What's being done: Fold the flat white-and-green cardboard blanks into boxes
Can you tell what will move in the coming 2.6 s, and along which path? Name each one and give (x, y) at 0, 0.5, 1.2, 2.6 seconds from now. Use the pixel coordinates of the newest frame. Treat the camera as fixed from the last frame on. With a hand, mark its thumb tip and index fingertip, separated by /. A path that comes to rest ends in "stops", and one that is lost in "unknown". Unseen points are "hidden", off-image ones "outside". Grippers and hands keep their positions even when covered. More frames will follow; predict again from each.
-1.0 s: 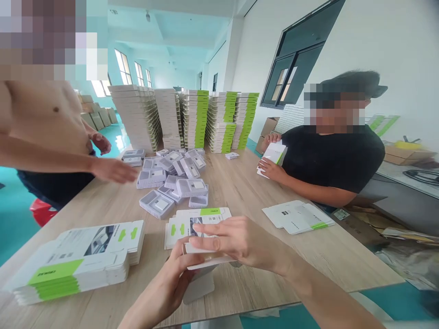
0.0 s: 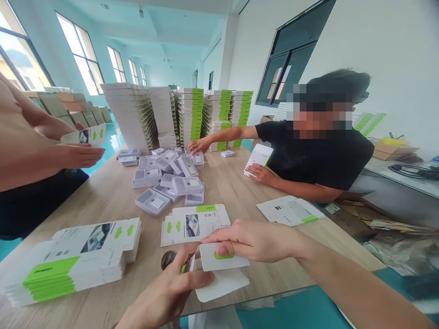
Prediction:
white-and-green cardboard box: (218, 270) (212, 262) (213, 270) (217, 270)
right hand: (214, 249)/(199, 251) (210, 248)/(206, 245) (212, 267)/(213, 226) (228, 260)/(220, 254)

